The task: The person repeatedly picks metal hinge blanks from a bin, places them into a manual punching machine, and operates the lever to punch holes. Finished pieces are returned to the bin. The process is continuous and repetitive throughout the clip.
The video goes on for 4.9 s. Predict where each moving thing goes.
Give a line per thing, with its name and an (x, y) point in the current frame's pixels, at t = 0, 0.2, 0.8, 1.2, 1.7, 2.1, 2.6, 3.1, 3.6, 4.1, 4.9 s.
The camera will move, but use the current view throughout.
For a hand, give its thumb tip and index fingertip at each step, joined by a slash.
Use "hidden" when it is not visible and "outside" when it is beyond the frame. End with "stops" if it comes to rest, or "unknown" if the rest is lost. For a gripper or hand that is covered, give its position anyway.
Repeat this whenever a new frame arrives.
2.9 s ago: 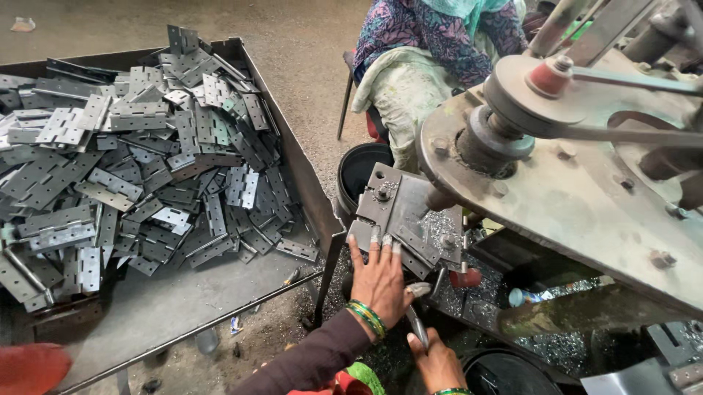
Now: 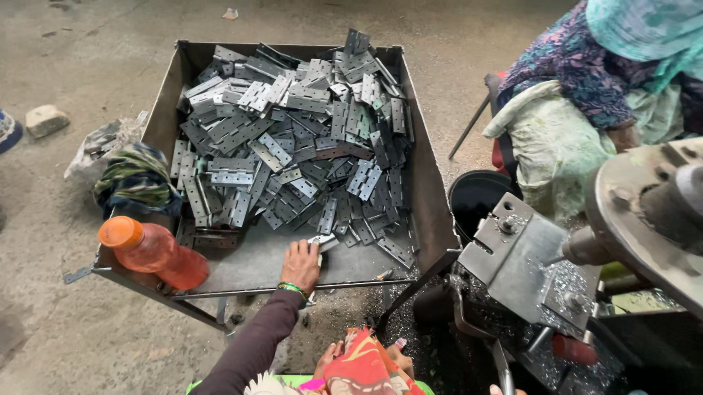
steel hinge: (322, 244) (325, 251) (329, 256) (386, 268) (520, 291) (519, 279) (520, 281) (519, 274) (526, 263) (533, 253) (531, 250)
metal machine lever handle: (502, 368) (500, 368) (502, 372) (490, 377) (490, 377) (479, 382) (484, 376) (489, 374) (491, 377) (482, 381) (492, 377)
left hand: (314, 254)/(316, 241) (315, 247)/(313, 236) (324, 260)/(315, 252) (380, 271)/(382, 256) (499, 310)/(508, 281) (497, 302)/(503, 273) (495, 313)/(504, 277) (492, 292)/(507, 266) (500, 283)/(513, 262) (508, 275)/(516, 259) (524, 278)/(520, 245)
right hand: (486, 363)/(497, 365) (486, 362)/(496, 363) (491, 378)/(503, 377) (484, 391)/outside (480, 388)/outside (480, 385)/outside (477, 388)/outside (473, 390)/outside stops

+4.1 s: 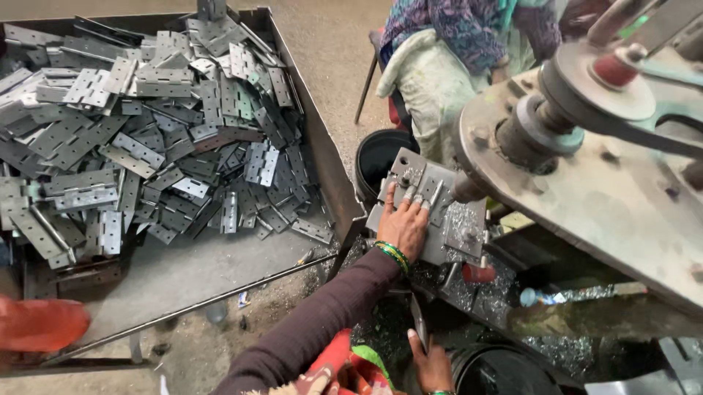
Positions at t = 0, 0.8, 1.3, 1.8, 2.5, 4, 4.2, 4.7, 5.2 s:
steel hinge: (432, 199) (429, 196) (431, 262) (423, 231) (425, 223) (418, 219) (425, 213) (427, 205) (427, 194)
left hand: (419, 222)/(422, 206) (432, 221)/(424, 193) (412, 270)/(430, 254) (434, 269)/(431, 246) (418, 256)/(417, 223) (410, 241)/(415, 220) (415, 238)/(418, 221) (411, 226)/(416, 211) (417, 221)/(417, 215)

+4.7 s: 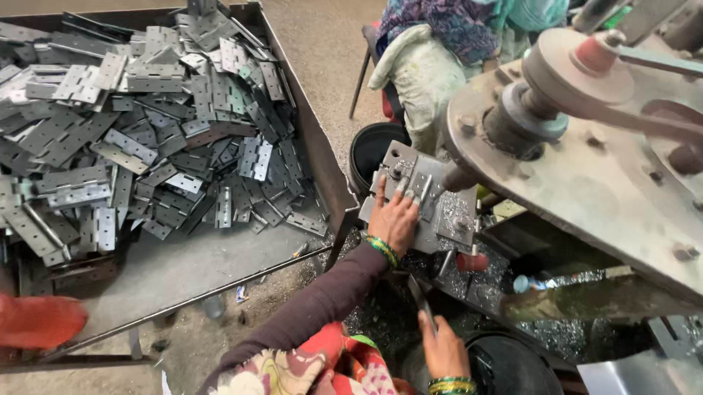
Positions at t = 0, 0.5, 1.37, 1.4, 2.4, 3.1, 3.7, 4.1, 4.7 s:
steel hinge: (421, 196) (421, 186) (426, 184) (425, 184) (429, 179) hidden hidden hidden hidden
steel hinge: (306, 224) (306, 224) (306, 224) (306, 224) (306, 224) (306, 226) (290, 234) (256, 247) (265, 241)
left hand: (405, 217)/(410, 203) (411, 212)/(411, 206) (417, 207)/(415, 203) (417, 207)/(415, 203) (416, 216)/(416, 208) (305, 242)/(320, 230) (280, 232)/(282, 222) (248, 255)/(245, 242) (254, 235)/(259, 237)

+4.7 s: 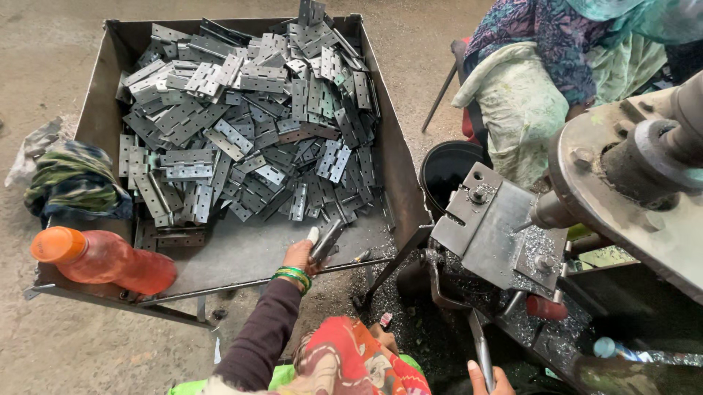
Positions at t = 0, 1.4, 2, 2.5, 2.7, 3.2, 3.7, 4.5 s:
steel hinge: (326, 240) (426, 244) (480, 246) (486, 250) (486, 250) (486, 241) (492, 235) (494, 225)
metal machine lever handle: (481, 347) (470, 348) (469, 329) (466, 332) (468, 336) (469, 338) (461, 342) (473, 338)
left hand: (316, 233)/(320, 235) (418, 257)/(429, 240) (472, 274)/(479, 242) (478, 274)/(480, 243) (472, 277)/(478, 246) (463, 264)/(475, 244) (468, 254)/(482, 236) (472, 244)/(481, 231)
right hand: (470, 360)/(479, 374) (464, 364)/(472, 374) (459, 350)/(474, 355) (454, 349)/(468, 354) (454, 350)/(464, 356) (452, 350)/(463, 356) (451, 347)/(464, 353) (460, 355)/(472, 366)

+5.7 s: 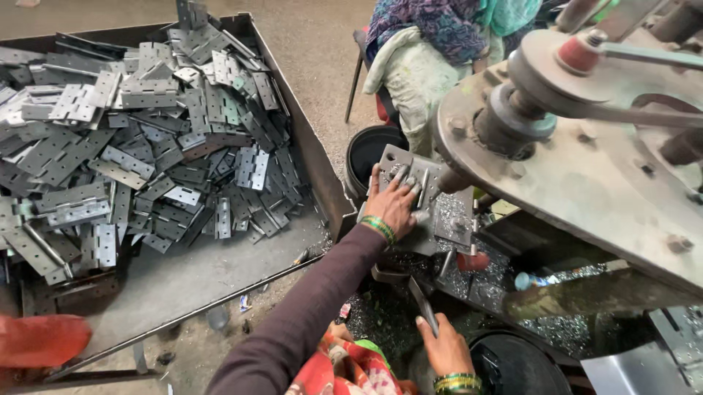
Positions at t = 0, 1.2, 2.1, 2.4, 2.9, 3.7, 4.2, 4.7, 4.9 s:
steel hinge: (420, 189) (412, 220) (414, 221) (412, 215) (417, 208) (421, 189) (419, 193) (421, 196) (421, 184)
left hand: (414, 217)/(415, 186) (397, 249)/(403, 219) (405, 250)/(407, 226) (397, 237)/(407, 213) (406, 230)/(412, 210) (408, 210)/(414, 191) (410, 218)/(412, 208) (408, 221)/(409, 214) (410, 206)/(410, 207)
right hand: (417, 325)/(427, 332) (419, 318)/(431, 322) (410, 327)/(424, 341) (405, 326)/(420, 335) (410, 317)/(430, 316) (407, 328)/(420, 341) (414, 326)/(426, 332) (421, 318)/(433, 326) (423, 320)/(436, 327)

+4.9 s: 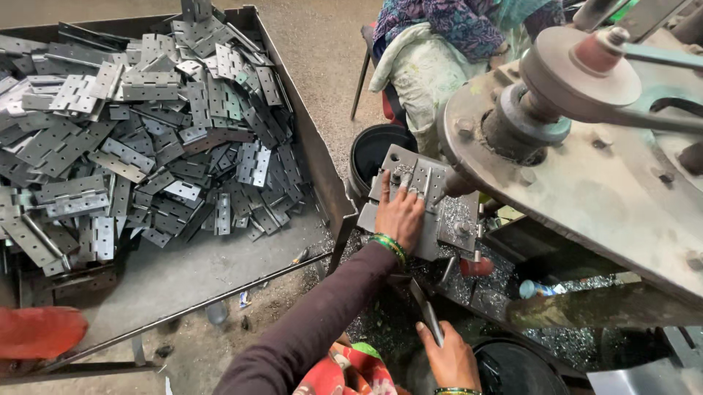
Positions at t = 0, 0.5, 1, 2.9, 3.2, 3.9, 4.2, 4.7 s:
steel hinge: (425, 185) (421, 184) (405, 216) hidden hidden hidden hidden hidden
steel hinge: hidden hidden hidden (246, 215) (246, 216) (352, 218) (361, 215) (417, 237)
metal machine lever handle: (426, 311) (411, 323) (427, 315) hidden (429, 307) (428, 315) stops
left hand: (413, 208)/(413, 209) (412, 215)/(415, 202) (411, 246)/(413, 213) (242, 228)/(236, 222) (239, 228)/(231, 220) (342, 240)/(346, 231) (342, 240)/(344, 231) (401, 253)/(404, 254)
right hand: (423, 325)/(436, 332) (400, 327)/(412, 340) (417, 324)/(428, 325) unknown

